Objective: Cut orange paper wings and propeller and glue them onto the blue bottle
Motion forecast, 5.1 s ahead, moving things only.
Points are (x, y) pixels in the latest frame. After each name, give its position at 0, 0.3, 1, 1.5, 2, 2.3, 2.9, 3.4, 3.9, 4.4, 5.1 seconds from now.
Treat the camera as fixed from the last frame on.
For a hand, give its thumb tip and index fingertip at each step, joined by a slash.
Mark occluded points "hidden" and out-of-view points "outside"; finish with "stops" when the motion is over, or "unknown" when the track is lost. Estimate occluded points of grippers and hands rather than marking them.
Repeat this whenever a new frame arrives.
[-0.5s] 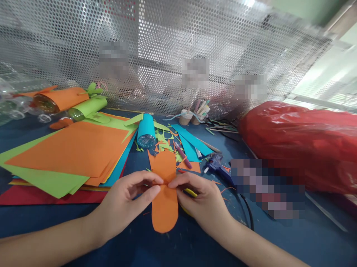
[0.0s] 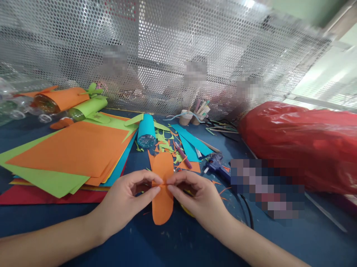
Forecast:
rounded orange paper cutout: (163, 187) (165, 189) (165, 178) (166, 171) (165, 172) (164, 170) (165, 174) (168, 170) (165, 177) (167, 174) (166, 172)
left hand: (158, 186)/(162, 185) (159, 188)/(163, 190) (159, 184)/(162, 179) (160, 184)/(165, 180) (160, 181)/(161, 177) (160, 181)/(156, 168) (162, 188)/(167, 193) (160, 181)/(159, 171) (158, 182)/(157, 177) (161, 182)/(162, 180) (161, 181)/(161, 180)
right hand: (170, 185)/(167, 185) (172, 188)/(168, 188) (173, 187)/(167, 181) (167, 183)/(170, 181) (168, 186)/(168, 178) (168, 186)/(171, 171) (168, 189)/(174, 160) (169, 186)/(174, 161) (171, 186)/(168, 185) (166, 190)/(168, 180) (168, 183)/(171, 182)

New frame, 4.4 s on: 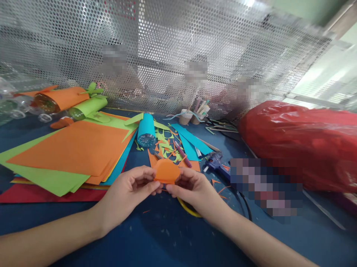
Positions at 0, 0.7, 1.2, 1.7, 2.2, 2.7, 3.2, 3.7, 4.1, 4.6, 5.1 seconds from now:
rounded orange paper cutout: (167, 172) (165, 171) (166, 176) (165, 175) (164, 175) (164, 172) (154, 170) (155, 171) (157, 174) (141, 136) (151, 161)
pointed orange paper offcut: (153, 160) (153, 160) (153, 160) (153, 160) (153, 160) (153, 160) (153, 160) (153, 160) (153, 160) (164, 156) (166, 174)
yellow-handled scissors: (183, 199) (183, 199) (183, 199) (183, 199) (183, 199) (183, 199) (177, 183) (181, 171) (182, 161) stops
left hand: (161, 181)/(162, 179) (161, 180)/(161, 178) (158, 178)/(160, 174) (159, 179)/(153, 166) (159, 183)/(157, 178) (160, 182)/(162, 173) (146, 173)/(151, 174) (148, 172)/(151, 173) (150, 174)/(153, 174) (138, 147)/(139, 147) (145, 166)/(145, 167)
right hand: (166, 188)/(168, 179) (168, 181)/(170, 181) (170, 185)/(168, 177) (170, 184)/(168, 175) (166, 187)/(167, 176) (166, 185)/(169, 173) (174, 201)/(176, 185) (181, 184)/(185, 177) (170, 193)/(164, 172) (166, 185)/(162, 169) (170, 183)/(167, 179)

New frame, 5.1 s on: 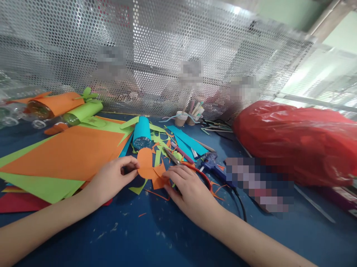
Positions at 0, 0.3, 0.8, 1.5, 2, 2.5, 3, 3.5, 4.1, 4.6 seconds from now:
rounded orange paper cutout: (146, 164) (144, 165) (142, 167) (146, 169) (148, 176) (147, 178) (146, 178) (146, 178) (146, 179) (137, 164)
pointed orange paper offcut: (160, 177) (160, 177) (156, 193) (156, 210) (169, 190) (161, 202) (160, 203) (157, 203) (157, 203) (166, 179)
left hand: (140, 169)/(140, 170) (141, 170)/(138, 174) (142, 174)/(133, 179) (143, 176)/(135, 182) (146, 183)/(135, 189) (146, 187)/(144, 188) (144, 187)/(144, 188) (145, 188)/(145, 188) (146, 188)/(144, 188) (134, 169)/(139, 167)
right hand: (165, 185)/(162, 181) (164, 186)/(163, 184) (162, 194)/(173, 204) (155, 212)/(150, 199) (166, 184)/(167, 179) (169, 193)/(153, 189) (164, 192)/(153, 189) (162, 195)/(152, 187) (166, 191)/(157, 190) (175, 169)/(172, 165)

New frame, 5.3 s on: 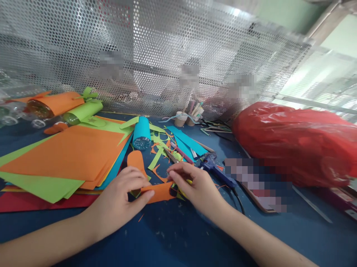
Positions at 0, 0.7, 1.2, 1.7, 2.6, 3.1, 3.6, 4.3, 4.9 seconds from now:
pointed orange paper offcut: (158, 192) (152, 175) (163, 190) (167, 205) stops
purple pen: (183, 154) (183, 154) (183, 154) (182, 154) (180, 190) (178, 213) (180, 217) (175, 202) (171, 202)
left hand: (152, 187)/(149, 195) (143, 174)/(144, 168) (155, 211)/(164, 197) (155, 223)/(169, 216) (161, 221)/(162, 211) (161, 215)/(169, 219) (163, 224)/(165, 233) (159, 213)/(162, 224) (166, 219)/(167, 197)
right hand: (171, 173)/(167, 175) (177, 183)/(181, 184) (176, 171)/(175, 177) (189, 161)/(185, 162) (189, 151)/(185, 162) (156, 215)/(169, 209) (155, 221)/(172, 217) (161, 198)/(171, 202) (166, 191)/(177, 195)

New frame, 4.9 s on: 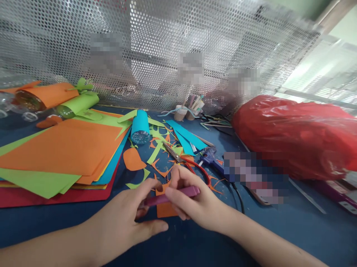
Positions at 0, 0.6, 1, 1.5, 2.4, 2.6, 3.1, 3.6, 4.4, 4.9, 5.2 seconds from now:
purple pen: (171, 197) (184, 180) (177, 187) (176, 189) (184, 182) (185, 182) (189, 178) (183, 182) (184, 178) (185, 176) (185, 174)
left hand: (166, 214)/(167, 192) (167, 254)/(165, 214) (166, 258)/(172, 214) (167, 254)/(177, 215) (164, 250)/(173, 214) (161, 253)/(171, 213) (163, 252)/(171, 213) (160, 252)/(169, 213) (160, 256)/(168, 225) (163, 254)/(168, 222) (163, 252)/(167, 220)
right hand: (165, 186)/(177, 190) (169, 166)/(182, 175) (164, 178)/(179, 186) (162, 183)/(177, 189) (173, 177)/(186, 181) (175, 177)/(187, 181) (176, 170)/(190, 177) (168, 172)/(182, 180) (169, 167)/(179, 176) (170, 165)/(176, 173) (169, 167)/(168, 171)

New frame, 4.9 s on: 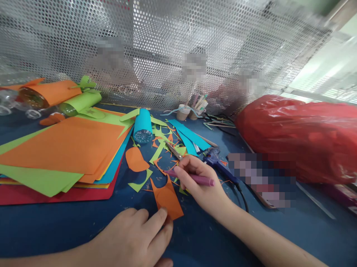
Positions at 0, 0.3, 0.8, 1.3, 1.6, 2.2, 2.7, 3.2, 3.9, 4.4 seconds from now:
rounded orange paper cutout: (136, 159) (136, 159) (136, 159) (136, 159) (136, 159) (137, 161) (138, 170) (148, 183) (144, 182) (145, 185)
pointed orange paper offcut: (168, 201) (168, 201) (168, 201) (168, 200) (168, 201) (173, 164) (170, 169) (169, 170) (165, 180) (166, 184)
purple pen: (191, 177) (190, 175) (187, 180) (187, 178) (186, 178) (202, 157) (198, 160) (194, 167) (193, 174) (193, 177)
left hand: (166, 257)/(171, 224) (166, 255)/(171, 222) (167, 255)/(171, 221) (167, 255)/(171, 221) (168, 253)/(172, 221) (141, 171)/(138, 157) (137, 163)/(144, 149) (149, 184)/(154, 177) (149, 188)/(154, 172) (152, 190)/(155, 182)
right hand: (174, 166)/(180, 174) (173, 168)/(171, 172) (173, 172)/(174, 176) (175, 185)/(172, 176) (176, 187)/(172, 177) (185, 155)/(190, 150) (179, 162)/(186, 152) (179, 169)/(180, 161) (183, 177)/(184, 176) (182, 182)/(186, 180)

